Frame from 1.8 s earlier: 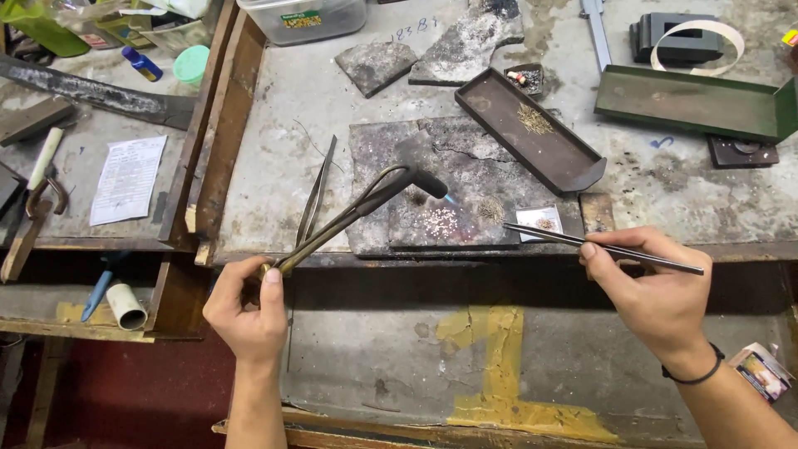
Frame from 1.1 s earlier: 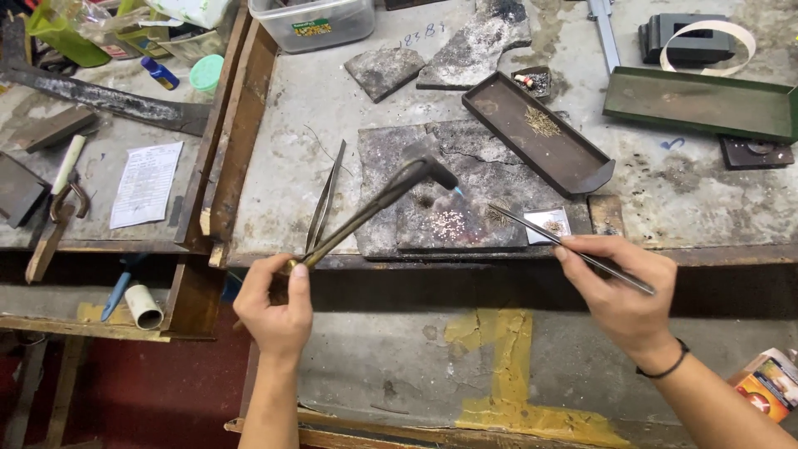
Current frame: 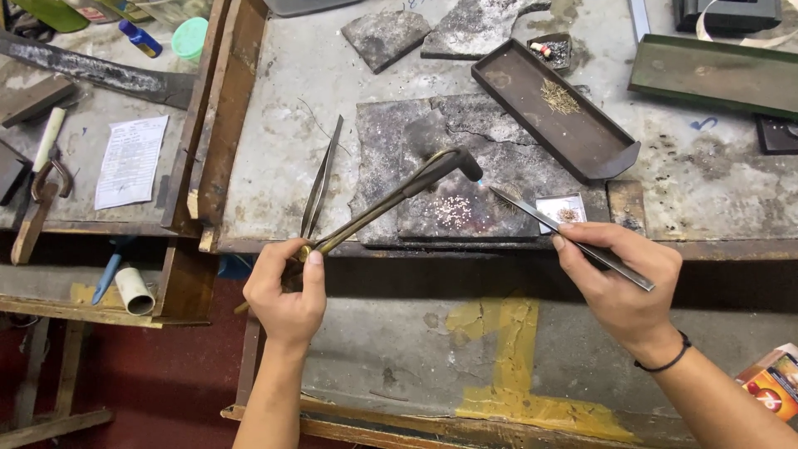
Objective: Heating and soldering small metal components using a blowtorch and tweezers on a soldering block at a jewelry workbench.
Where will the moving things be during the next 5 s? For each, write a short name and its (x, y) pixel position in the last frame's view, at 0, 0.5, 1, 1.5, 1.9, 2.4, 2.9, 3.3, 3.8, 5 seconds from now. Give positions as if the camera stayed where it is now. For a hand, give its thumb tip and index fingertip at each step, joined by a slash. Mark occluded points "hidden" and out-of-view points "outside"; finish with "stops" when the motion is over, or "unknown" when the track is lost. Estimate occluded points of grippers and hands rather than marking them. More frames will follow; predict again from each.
brass blowtorch with black nozzle: (384, 206) (384, 205) (384, 203) (384, 204) (386, 206) (384, 203) (386, 204) (386, 204) (365, 196) (353, 199)
long steel tweezers: (571, 238) (571, 238) (576, 236) (595, 218) (584, 218) (582, 224) (580, 225) (579, 224) (619, 229) (661, 237)
left hand: (311, 253)/(309, 244) (312, 253)/(309, 245) (312, 253)/(309, 243) (312, 252)/(308, 244) (312, 253)/(308, 244) (311, 253)/(308, 243) (312, 252)/(309, 245) (313, 252)/(308, 244) (288, 254)/(288, 245) (274, 262)/(273, 251)
right hand: (558, 240)/(565, 232) (558, 238)/(565, 231) (565, 235)/(573, 230) (582, 212)/(586, 212) (570, 215)/(573, 210) (568, 224)/(575, 216) (568, 225)/(574, 218) (568, 223)/(573, 217) (601, 224)/(612, 217) (632, 238)/(645, 226)

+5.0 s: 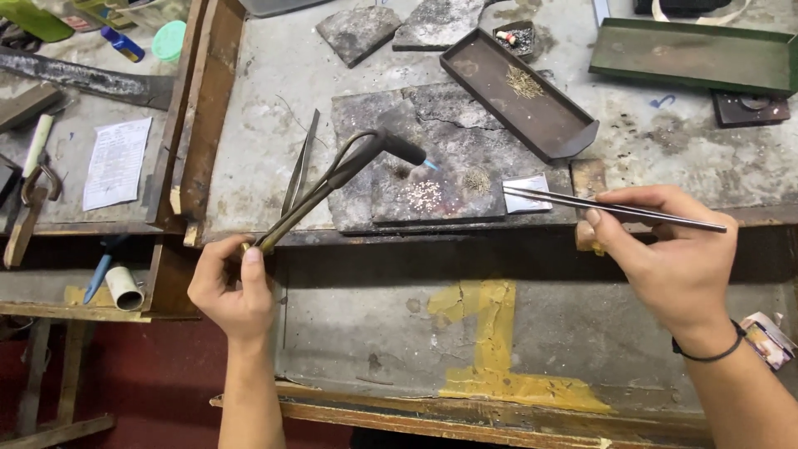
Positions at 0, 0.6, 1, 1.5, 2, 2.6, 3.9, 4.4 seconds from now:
brass blowtorch with black nozzle: (327, 187) (331, 191) (332, 190) (344, 190) (346, 191) (340, 190) (320, 187) (328, 199)
long steel tweezers: (614, 208) (595, 212) (589, 216) (533, 232) (534, 235) (524, 232) (541, 236) (664, 235)
left hand: (250, 249)/(251, 239) (254, 249)/(254, 242) (255, 247)/(255, 240) (268, 245)/(265, 237) (269, 244)/(267, 236) (263, 246)/(263, 237) (246, 250)/(247, 242) (255, 253)/(255, 246)
right hand: (588, 211)/(599, 198) (577, 213)/(583, 206) (573, 222)/(581, 209) (526, 236)/(530, 228) (527, 239)/(532, 231) (522, 241)/(525, 232) (531, 243)/(534, 233) (639, 245)/(641, 232)

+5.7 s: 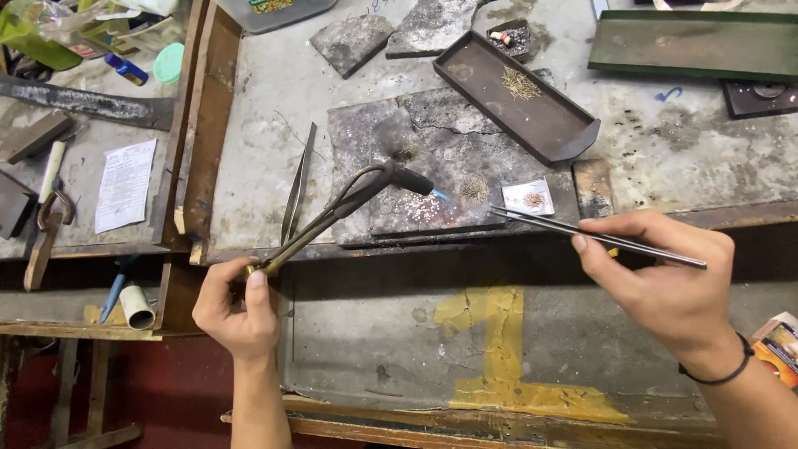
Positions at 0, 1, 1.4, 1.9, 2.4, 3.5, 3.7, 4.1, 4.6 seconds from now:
brass blowtorch with black nozzle: (332, 216) (337, 216) (337, 217) (342, 218) (344, 219) (347, 218) (347, 218) (348, 217) (321, 211)
long steel tweezers: (598, 237) (591, 232) (586, 238) (562, 244) (567, 246) (557, 248) (556, 247) (555, 247) (655, 226)
right hand: (581, 234)/(586, 229) (577, 231)/(580, 226) (571, 241)/(578, 234) (551, 249)/(558, 244) (557, 250)/(564, 244) (547, 253)/(554, 245) (546, 252)/(551, 245) (545, 253)/(551, 245) (628, 229)/(643, 217)

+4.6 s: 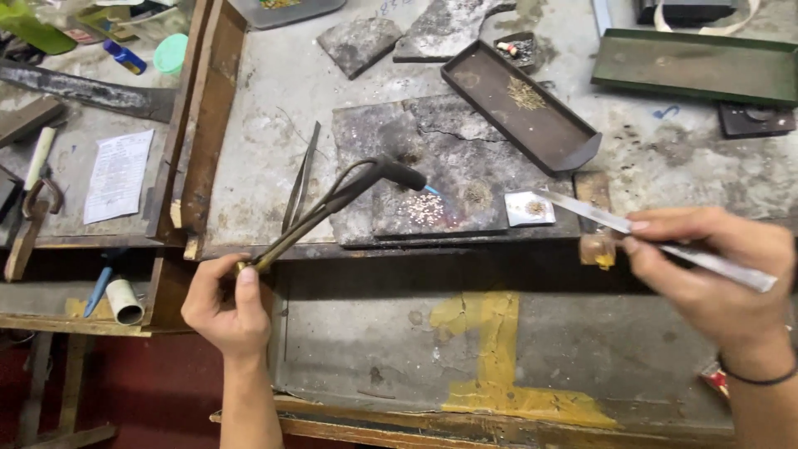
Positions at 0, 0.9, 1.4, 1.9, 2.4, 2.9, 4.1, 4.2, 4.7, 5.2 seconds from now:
brass blowtorch with black nozzle: (324, 210) (334, 215) (336, 217) (337, 218) (336, 215) (348, 221) (349, 223) (349, 223) (337, 215) (336, 218)
long steel tweezers: (653, 237) (664, 235) (592, 241) (589, 244) (570, 254) (562, 255) (555, 257) (554, 257) (568, 254) (650, 253)
left hand: (244, 268)/(245, 258) (253, 269)/(253, 261) (254, 268)/(253, 259) (256, 269)/(254, 260) (253, 269)/(253, 259) (262, 268)/(262, 258) (264, 268)/(263, 259) (265, 268)/(263, 260) (253, 269)/(252, 259) (253, 270)/(252, 262)
right hand: (627, 239)/(642, 227) (636, 227)/(649, 219) (575, 237)/(586, 232) (571, 241)/(580, 235) (558, 263)/(565, 250) (552, 262)/(560, 255) (544, 263)/(552, 253) (544, 262)/(552, 253) (556, 260)/(564, 249) (628, 250)/(629, 241)

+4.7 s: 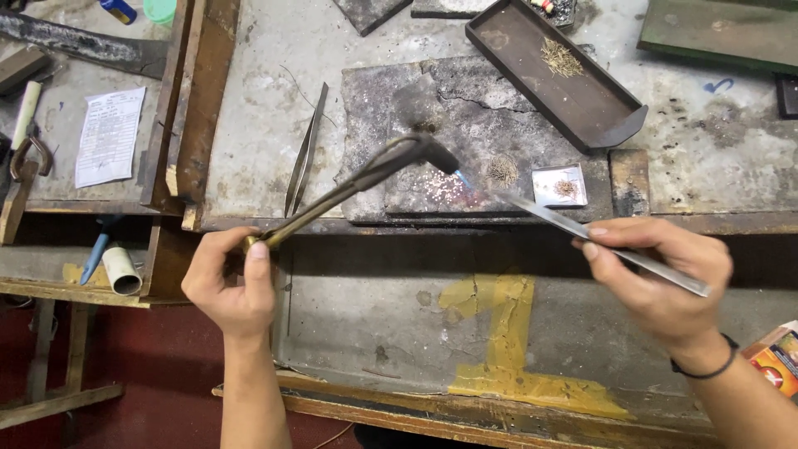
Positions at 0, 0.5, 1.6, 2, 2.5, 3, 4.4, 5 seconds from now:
brass blowtorch with black nozzle: (347, 188) (345, 192) (336, 186) (341, 189) (344, 194) (361, 198) (363, 200) (340, 192)
long steel tweezers: (600, 241) (697, 244) (641, 230) (634, 223) (635, 242) (591, 242) (587, 242) (688, 240)
right hand: (586, 247)/(595, 236) (671, 240)/(674, 230) (618, 225)/(634, 217) (615, 216)/(628, 211) (604, 242)/(616, 229) (578, 250)/(589, 243) (577, 250)/(586, 243) (670, 248)/(672, 228)

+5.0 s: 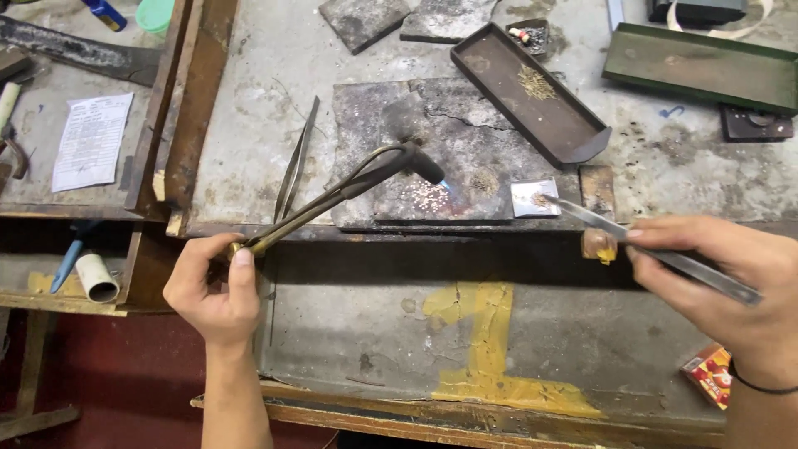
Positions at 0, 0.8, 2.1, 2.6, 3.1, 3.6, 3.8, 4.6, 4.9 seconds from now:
brass blowtorch with black nozzle: (332, 200) (332, 191) (336, 193) (338, 195) (342, 196) (349, 208) stops
long steel tweezers: (648, 246) (681, 239) (595, 229) (599, 231) (605, 234) (599, 237) (567, 244) stops
right hand: (634, 253)/(635, 235) (642, 239)/(656, 221) (584, 228)/(593, 222) (587, 229)/(596, 227) (589, 235)/(601, 230) (585, 242)/(592, 231) (561, 256)/(568, 246) stops

